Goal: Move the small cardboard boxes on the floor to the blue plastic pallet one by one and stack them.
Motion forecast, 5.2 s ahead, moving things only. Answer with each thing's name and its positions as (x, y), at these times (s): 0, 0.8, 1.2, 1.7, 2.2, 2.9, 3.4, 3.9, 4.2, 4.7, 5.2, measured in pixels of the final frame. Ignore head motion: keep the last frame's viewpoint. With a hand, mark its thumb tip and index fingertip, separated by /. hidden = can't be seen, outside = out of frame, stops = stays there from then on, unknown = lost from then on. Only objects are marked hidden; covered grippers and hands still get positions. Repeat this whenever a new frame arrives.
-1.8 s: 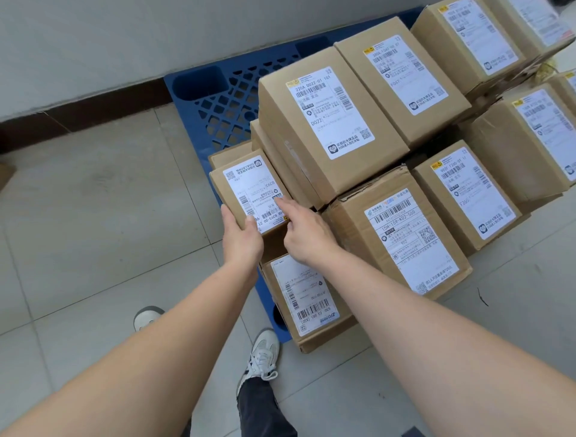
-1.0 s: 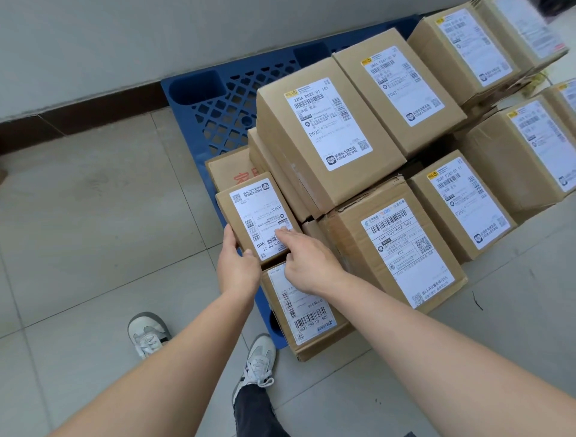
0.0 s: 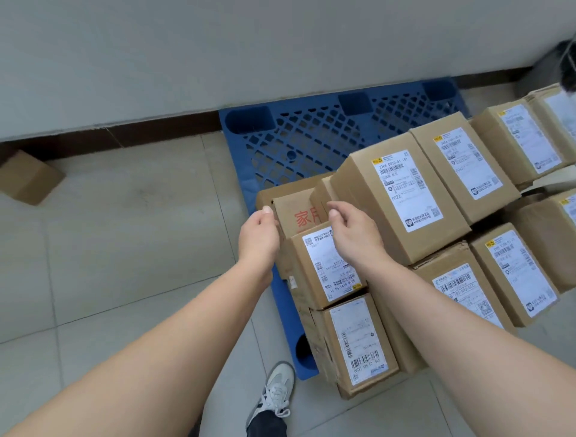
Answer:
small plain cardboard box: (29, 178) (29, 178) (29, 178) (29, 178) (29, 178) (44, 178) (50, 184) (10, 142) outside outside (105, 83)
left hand: (265, 207)/(280, 217) outside outside outside outside outside outside outside outside outside outside
right hand: (334, 209)/(326, 200) (25, 24)/(47, 52) outside outside outside (41, 170)/(50, 182) (33, 165)/(38, 165) outside outside outside (72, 1)/(85, 7)

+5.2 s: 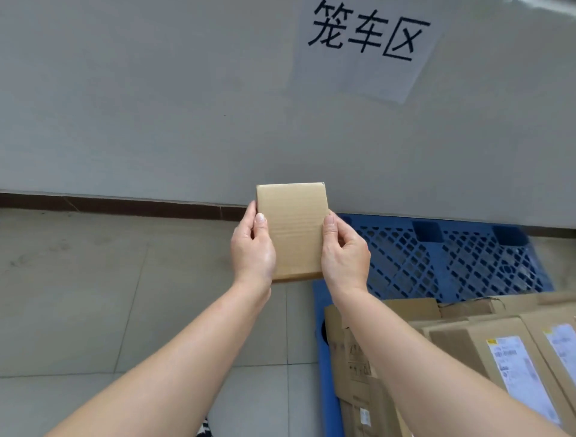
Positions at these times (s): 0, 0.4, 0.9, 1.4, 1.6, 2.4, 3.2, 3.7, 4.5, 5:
small plain cardboard box: (293, 230) (430, 339) (485, 425) outside outside outside outside outside outside outside
left hand: (258, 213)/(254, 198) (391, 315)/(379, 291) (444, 397)/(428, 366) outside/(432, 418) outside/(426, 424) outside/(438, 435) outside outside outside/(463, 436) outside/(561, 429)
right hand: (330, 215)/(325, 208) (480, 328)/(459, 311) (530, 417)/(507, 397) outside outside outside outside outside outside outside

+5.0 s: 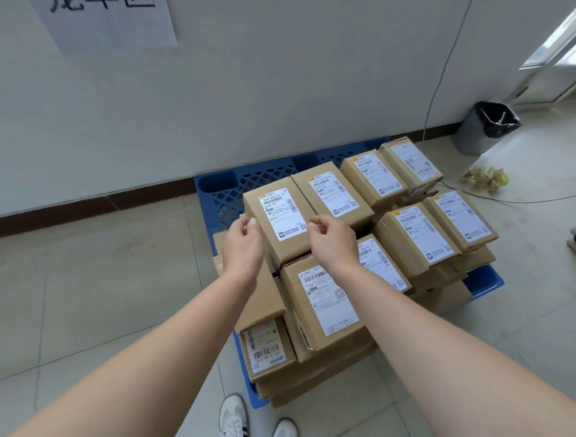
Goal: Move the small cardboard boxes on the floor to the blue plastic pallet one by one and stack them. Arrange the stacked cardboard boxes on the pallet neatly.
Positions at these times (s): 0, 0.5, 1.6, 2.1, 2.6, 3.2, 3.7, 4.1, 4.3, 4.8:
left hand: (250, 218)/(245, 213) (320, 167)/(319, 176) (408, 218)/(429, 230) (399, 303)/(412, 305) (346, 360)/(346, 351) (327, 373)/(335, 367) (315, 382)/(297, 387) (270, 401)/(247, 408) (268, 393)/(252, 390) (267, 404)/(253, 409)
right hand: (313, 221)/(309, 216) (379, 181)/(369, 180) (494, 195)/(472, 196) (487, 238)/(474, 245) (433, 285)/(430, 290) (400, 332)/(394, 333) (387, 342)/(383, 334) (386, 335)/(388, 331) (384, 335)/(388, 338) (390, 341)/(398, 346)

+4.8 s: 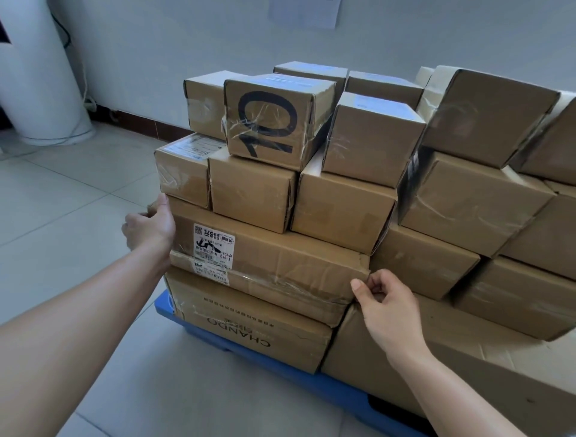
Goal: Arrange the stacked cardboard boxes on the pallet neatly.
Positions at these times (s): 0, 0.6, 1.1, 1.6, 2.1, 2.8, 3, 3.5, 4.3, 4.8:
left hand: (157, 192)/(147, 215) (167, 204)/(138, 218) (167, 158)/(137, 162) (185, 155)/(150, 165) (183, 158)/(147, 165) (174, 164)/(134, 167) (170, 164)/(130, 169) (191, 160)/(129, 167) (499, 254)/(521, 212) (457, 273)/(413, 218)
right hand: (354, 279)/(364, 296) (357, 283)/(367, 300) (387, 234)/(392, 225) (387, 234)/(383, 236) (383, 232)/(385, 232) (391, 242)/(391, 243) (393, 245)/(394, 246) (393, 249)/(394, 250) (463, 274)/(458, 280) (540, 282)/(541, 285)

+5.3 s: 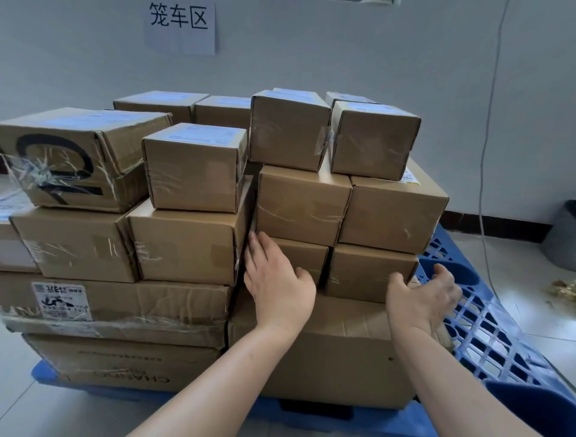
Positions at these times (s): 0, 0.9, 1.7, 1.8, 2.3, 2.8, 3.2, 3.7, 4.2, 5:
narrow cardboard box with white and yellow label: (289, 129) (289, 129) (285, 135) (284, 136) (282, 141) stops
narrow cardboard box with white and yellow label: (373, 141) (373, 141) (377, 145) (379, 146) (384, 151) (386, 151) (384, 151) (384, 152) (388, 155) (383, 152)
taped brown cardboard box: (301, 205) (301, 205) (300, 214) (302, 216) (300, 227) (299, 226) (298, 227) (294, 230) (294, 234) (296, 228)
brown cardboard box with yellow-cornered label: (392, 214) (392, 214) (397, 222) (400, 224) (407, 233) (410, 231) (405, 231) (402, 236) (406, 241) (403, 235)
flat taped cardboard box: (301, 259) (298, 263) (297, 275) (298, 279) (297, 292) (295, 292) (294, 293) (290, 296) (289, 302) (289, 296)
flat taped cardboard box: (369, 274) (367, 273) (372, 284) (374, 287) (376, 301) (377, 299) (372, 297) (371, 303) (371, 309) (373, 303)
left hand: (298, 264)/(260, 225) (272, 235)/(247, 238) (273, 251)/(249, 255) (272, 254)/(247, 258) (271, 268)/(240, 272) (271, 264)/(238, 277) (267, 268)/(235, 277) (265, 269)/(232, 283) (264, 274)/(231, 286) (270, 276)/(230, 291)
right hand: (399, 273)/(438, 267) (408, 252)/(400, 254) (410, 263)/(404, 268) (412, 265)/(406, 269) (419, 278)/(413, 283) (421, 277)/(415, 282) (412, 275)/(408, 281) (415, 283)/(411, 285) (417, 291)/(413, 293) (412, 278)/(424, 276)

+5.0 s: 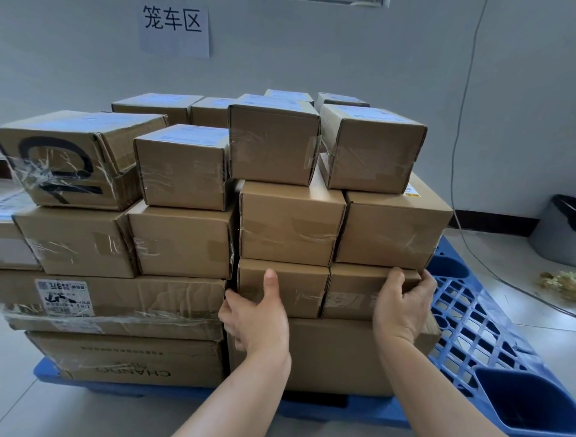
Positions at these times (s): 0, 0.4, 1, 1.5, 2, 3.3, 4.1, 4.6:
brown cardboard box with yellow-cornered label: (393, 228) (393, 228) (387, 232) (370, 224) stops
left hand: (267, 269)/(229, 285) (272, 253)/(228, 217) (273, 237)/(234, 207) (221, 231)/(192, 199) (174, 239)/(167, 207) (167, 214)/(129, 168) (223, 139)/(211, 84) (257, 85)/(233, 88)
right hand: (401, 268)/(413, 266) (421, 247)/(433, 235) (428, 210)/(420, 216) (402, 196)/(459, 188) (191, 241)/(226, 207) (191, 212)/(232, 179) (305, 128)/(311, 102) (396, 101)/(403, 130)

